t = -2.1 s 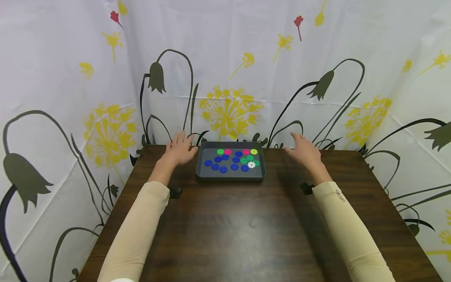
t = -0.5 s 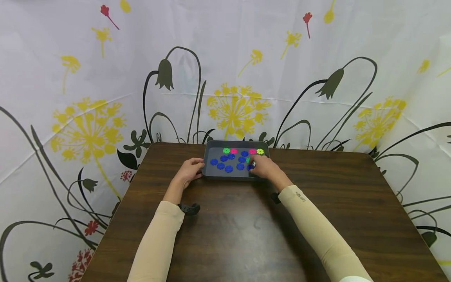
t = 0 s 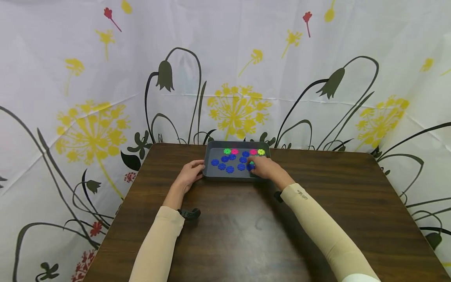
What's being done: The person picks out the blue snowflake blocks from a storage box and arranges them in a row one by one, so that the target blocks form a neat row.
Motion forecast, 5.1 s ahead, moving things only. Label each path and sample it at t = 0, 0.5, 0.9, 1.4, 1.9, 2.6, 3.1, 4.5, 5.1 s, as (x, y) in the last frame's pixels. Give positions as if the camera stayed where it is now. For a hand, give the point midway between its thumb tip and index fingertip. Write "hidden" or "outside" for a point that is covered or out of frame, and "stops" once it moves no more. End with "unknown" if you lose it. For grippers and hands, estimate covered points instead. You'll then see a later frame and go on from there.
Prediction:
blue snowflake block: (250, 168) (250, 167) (252, 167) (250, 170) (250, 169) (257, 165) (265, 156) (279, 160) (277, 163)
right hand: (240, 167) (240, 167) (242, 167) (243, 166) (243, 168) (249, 163) (258, 155) (273, 158) (272, 162)

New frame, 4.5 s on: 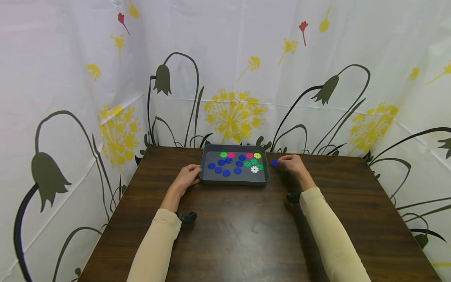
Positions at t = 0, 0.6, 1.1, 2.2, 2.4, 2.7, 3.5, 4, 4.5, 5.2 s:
right hand: (269, 161) (268, 165) (267, 161) (231, 169) stops

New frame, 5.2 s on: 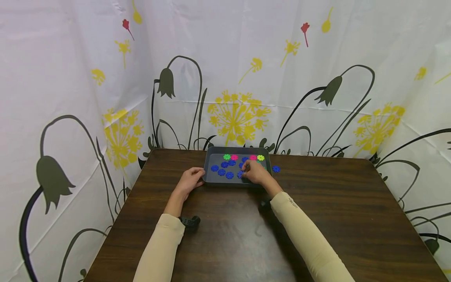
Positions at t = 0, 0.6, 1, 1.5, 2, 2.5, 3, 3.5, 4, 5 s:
blue snowflake block: (240, 175) (242, 176) (244, 174) (250, 170) (262, 162) (274, 158) (284, 162) (285, 167) stops
right hand: (234, 173) (236, 173) (238, 173) (244, 169) (256, 162) (268, 157) (278, 161) (278, 165) (278, 166) (274, 161)

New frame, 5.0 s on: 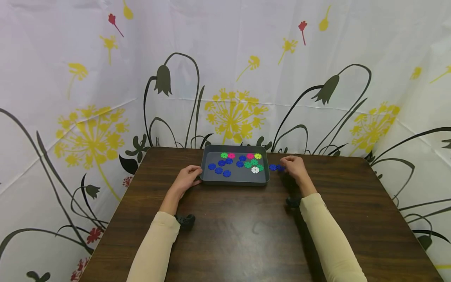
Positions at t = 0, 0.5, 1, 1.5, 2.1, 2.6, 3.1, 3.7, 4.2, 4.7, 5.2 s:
blue snowflake block: (227, 173) (227, 173) (227, 173) (227, 173) (226, 174) (226, 173) (226, 173) (227, 175) (231, 172) (239, 167) (251, 162)
right hand: (271, 160) (251, 158) (230, 166) (221, 170) (218, 172) (219, 172) (220, 171) (222, 172) (225, 171) (233, 166) (244, 161)

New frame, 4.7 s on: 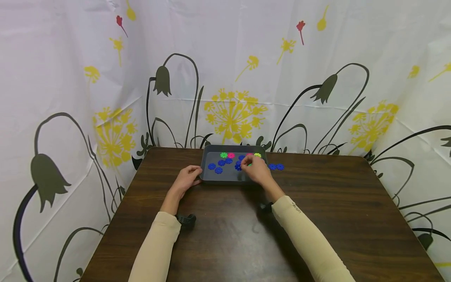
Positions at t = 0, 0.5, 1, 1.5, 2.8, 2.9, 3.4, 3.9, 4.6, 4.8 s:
blue snowflake block: (238, 167) (250, 162) (261, 159) (275, 156) (288, 166) stops
right hand: (233, 166) (244, 160) (256, 157) (269, 154) (281, 165) (281, 164) (283, 163) (278, 157) (250, 156) (240, 159)

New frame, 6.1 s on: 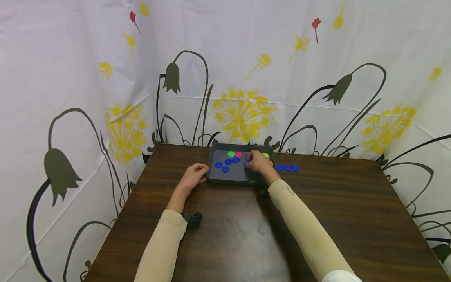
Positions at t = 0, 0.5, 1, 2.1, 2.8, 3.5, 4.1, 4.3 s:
blue snowflake block: (247, 164) (246, 163) (245, 164) (252, 163) (270, 161) (292, 160) (304, 165) (304, 166)
right hand: (238, 163) (238, 162) (239, 162) (247, 161) (264, 159) (286, 160) (298, 164) (298, 165)

